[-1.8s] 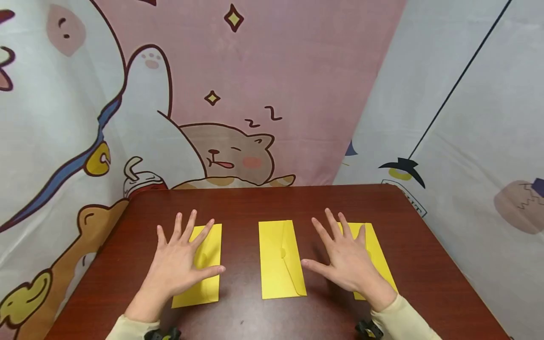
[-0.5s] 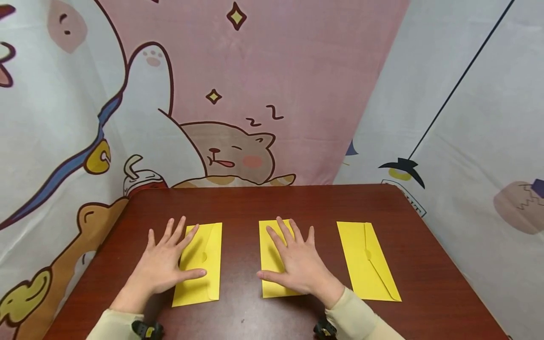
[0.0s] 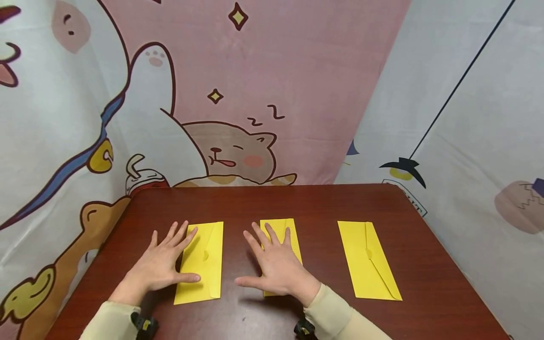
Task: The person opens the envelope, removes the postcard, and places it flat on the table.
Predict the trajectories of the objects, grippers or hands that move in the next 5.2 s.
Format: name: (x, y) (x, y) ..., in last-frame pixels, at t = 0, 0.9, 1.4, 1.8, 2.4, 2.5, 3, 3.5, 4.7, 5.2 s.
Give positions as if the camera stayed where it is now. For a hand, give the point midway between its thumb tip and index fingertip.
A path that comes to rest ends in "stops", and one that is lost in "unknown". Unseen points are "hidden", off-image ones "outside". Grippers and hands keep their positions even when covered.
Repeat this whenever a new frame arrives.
right hand: (246, 255) (214, 263) (209, 269) (207, 270) (207, 258) (207, 258) (210, 257) (213, 249) (232, 251) (232, 255)

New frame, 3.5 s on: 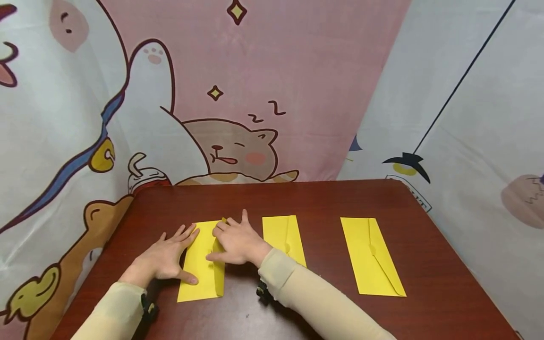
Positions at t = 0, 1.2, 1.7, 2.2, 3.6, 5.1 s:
right hand: (215, 246) (234, 249) (234, 253) (231, 255) (228, 260) (240, 244)

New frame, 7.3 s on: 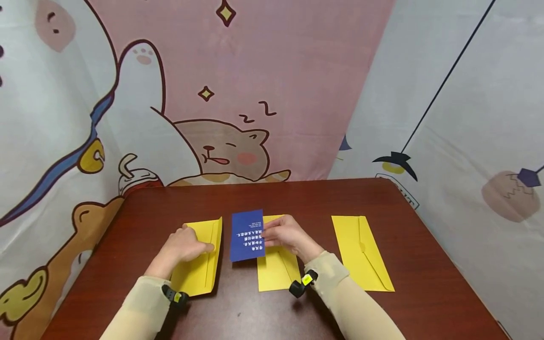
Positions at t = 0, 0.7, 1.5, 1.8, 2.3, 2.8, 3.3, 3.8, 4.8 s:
yellow envelope: (277, 255) (277, 255) (277, 255) (277, 255) (277, 255) (277, 255) (277, 255) (289, 256) (290, 257)
blue postcard with white text: (247, 235) (233, 250) (240, 258) (256, 270) stops
left hand: (209, 246) (208, 244) (209, 244) (208, 243) (217, 228) (261, 234) (272, 244) unknown
right hand: (266, 233) (254, 249) (258, 254) (259, 251) (272, 230) (276, 240) (278, 245) (280, 249) (284, 248)

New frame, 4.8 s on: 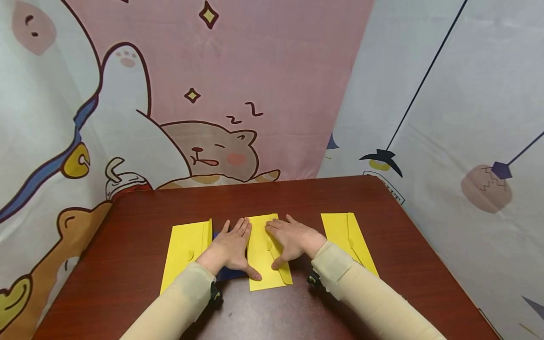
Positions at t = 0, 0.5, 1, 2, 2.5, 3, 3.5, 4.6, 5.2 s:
yellow envelope: (268, 251) (268, 251) (272, 252) (277, 250) (279, 250) (280, 250) (280, 250) (277, 249) (275, 250)
right hand: (274, 247) (275, 246) (285, 242) (296, 246) (296, 246) (292, 254) (294, 251) (292, 234) (297, 235)

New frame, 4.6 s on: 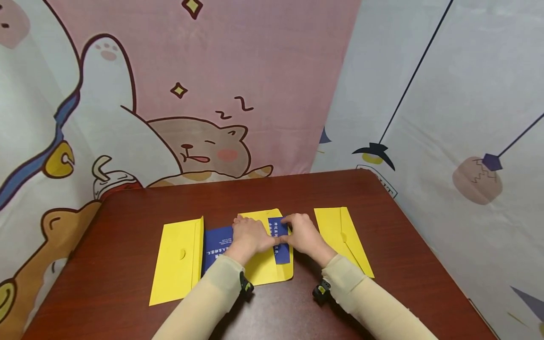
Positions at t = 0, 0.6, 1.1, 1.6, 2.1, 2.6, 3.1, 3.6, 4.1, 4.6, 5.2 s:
blue postcard with white text: (279, 240) (279, 240) (280, 239) (284, 239) (289, 238) (296, 236) (301, 233) (305, 232) (309, 231) (305, 236) (301, 240)
right hand: (285, 230) (290, 232) (291, 231) (297, 228) (305, 225) (311, 223) (316, 221) (321, 220) (324, 220) (321, 227) (317, 231)

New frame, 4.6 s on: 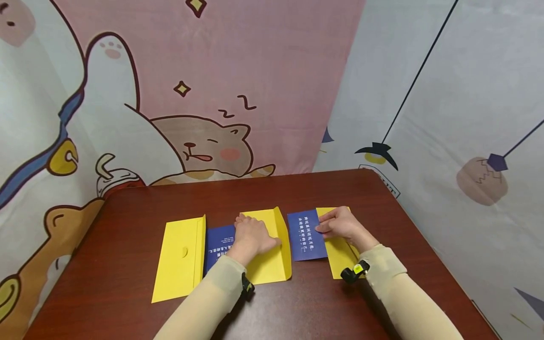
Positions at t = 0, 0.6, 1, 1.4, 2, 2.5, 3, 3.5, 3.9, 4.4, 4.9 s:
yellow envelope: (343, 245) (343, 245) (343, 245) (343, 245) (343, 245) (343, 245) (361, 249) (362, 248) (362, 248) (362, 248) (366, 249)
left hand: (274, 232) (274, 231) (274, 231) (272, 234) (312, 219) (338, 236) unknown
right hand: (323, 226) (319, 230) (319, 230) (326, 224) (345, 234) (346, 239) (353, 241) (360, 238) (364, 238) (370, 240) (372, 241)

